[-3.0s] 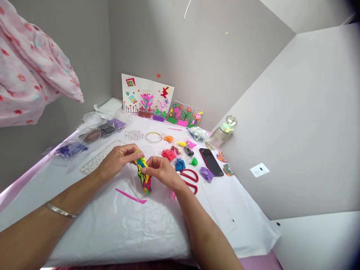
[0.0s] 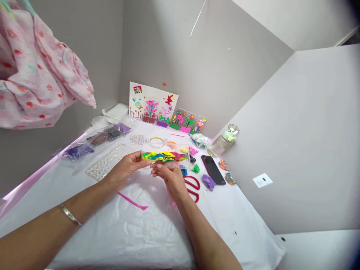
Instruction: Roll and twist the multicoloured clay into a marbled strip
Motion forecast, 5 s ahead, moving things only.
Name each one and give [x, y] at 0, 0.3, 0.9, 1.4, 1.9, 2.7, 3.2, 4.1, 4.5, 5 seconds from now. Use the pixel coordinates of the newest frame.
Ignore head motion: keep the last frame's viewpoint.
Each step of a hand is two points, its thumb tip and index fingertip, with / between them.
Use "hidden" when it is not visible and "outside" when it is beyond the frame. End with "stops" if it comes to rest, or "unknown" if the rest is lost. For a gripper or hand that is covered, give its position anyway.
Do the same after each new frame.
left hand: [155, 162]/[151, 161] [156, 166]/[151, 166] [157, 167]/[153, 165] [156, 165]/[153, 165] [156, 166]/[149, 166] [154, 164]/[152, 164] [155, 164]/[151, 165] [158, 168]/[155, 167] stops
right hand: [156, 164]/[154, 169] [153, 165]/[154, 166] [149, 170]/[152, 169] [149, 171]/[152, 169] [152, 168]/[154, 166] [151, 168]/[154, 167] [149, 170]/[152, 169] [149, 169]/[153, 173] [153, 166]/[155, 169] [155, 164]/[155, 168]

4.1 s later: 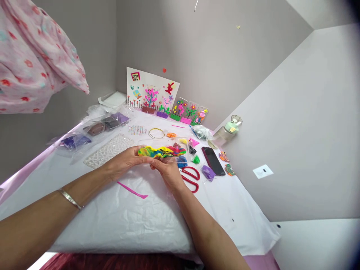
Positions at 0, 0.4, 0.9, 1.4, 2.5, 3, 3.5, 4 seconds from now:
multicoloured clay strip: [161, 151] [163, 152] [162, 151] [161, 151] [157, 151] [157, 152] [154, 155] [156, 155]
clear plastic sheet: [172, 154] [172, 153] [171, 150] [170, 149] [166, 148] [164, 147] [159, 151] [161, 151]
left hand: [157, 158]/[154, 157] [156, 160]/[151, 156] [157, 160]/[153, 155] [156, 158]/[151, 156] [157, 156]/[153, 155] [153, 154]/[149, 141] [151, 160]/[144, 155] [152, 158]/[147, 156]
right hand: [149, 159]/[153, 164] [152, 156]/[155, 159] [154, 154]/[155, 158] [154, 154]/[155, 161] [153, 155]/[152, 163] [150, 156]/[152, 164] [144, 162]/[144, 160] [145, 161]/[146, 158]

